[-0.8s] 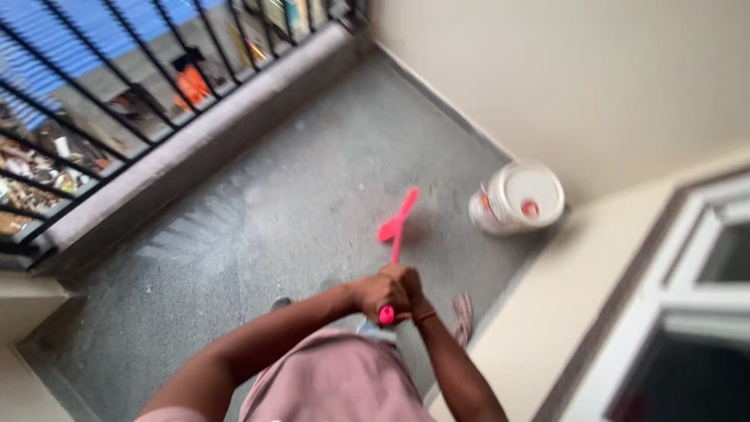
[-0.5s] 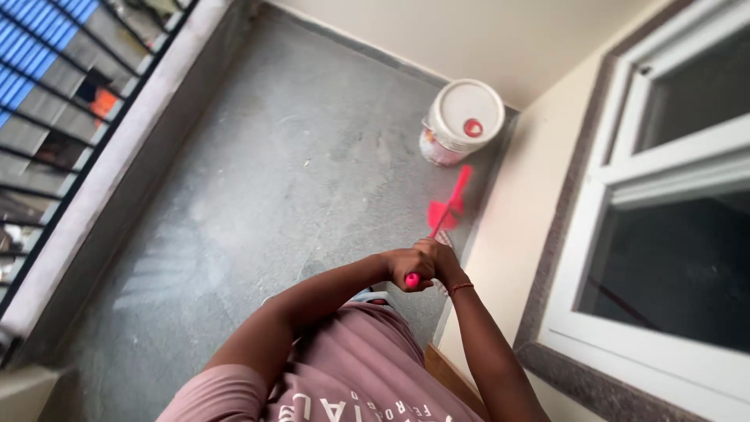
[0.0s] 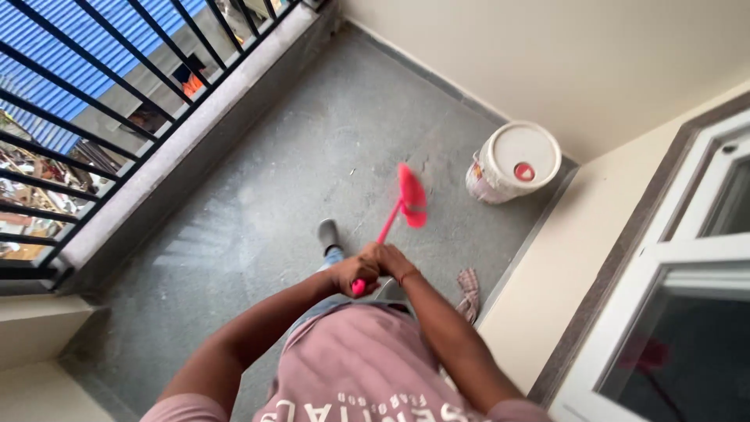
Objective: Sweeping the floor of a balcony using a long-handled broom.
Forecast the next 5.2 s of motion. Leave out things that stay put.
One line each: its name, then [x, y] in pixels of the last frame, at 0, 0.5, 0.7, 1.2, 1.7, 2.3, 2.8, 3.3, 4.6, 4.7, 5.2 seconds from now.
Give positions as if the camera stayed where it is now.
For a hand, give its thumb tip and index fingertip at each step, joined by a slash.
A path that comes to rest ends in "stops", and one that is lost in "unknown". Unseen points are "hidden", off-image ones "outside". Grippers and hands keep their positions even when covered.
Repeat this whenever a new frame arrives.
pink long-handled broom: [396, 212] [420, 180] [419, 177] [308, 99] [408, 87] [377, 65] [379, 31] [453, 80] [357, 17] [367, 10] [325, 53]
left hand: [378, 284]/[369, 283] [423, 265]/[413, 257] [407, 259]/[406, 256] [343, 168]/[342, 167] [396, 142]/[394, 142] [406, 140]/[405, 139] [473, 83]/[471, 76] [473, 132]/[467, 133] [452, 60]/[449, 61] [446, 56]/[441, 57] [390, 97]/[387, 95]
right hand: [370, 260]/[370, 257] [411, 234]/[412, 227] [403, 231]/[405, 226] [322, 155]/[326, 154] [395, 140]/[397, 139] [390, 128]/[389, 128] [433, 68]/[417, 51] [444, 127]/[438, 120] [415, 66]/[416, 66] [413, 57]/[412, 61] [371, 98]/[368, 102]

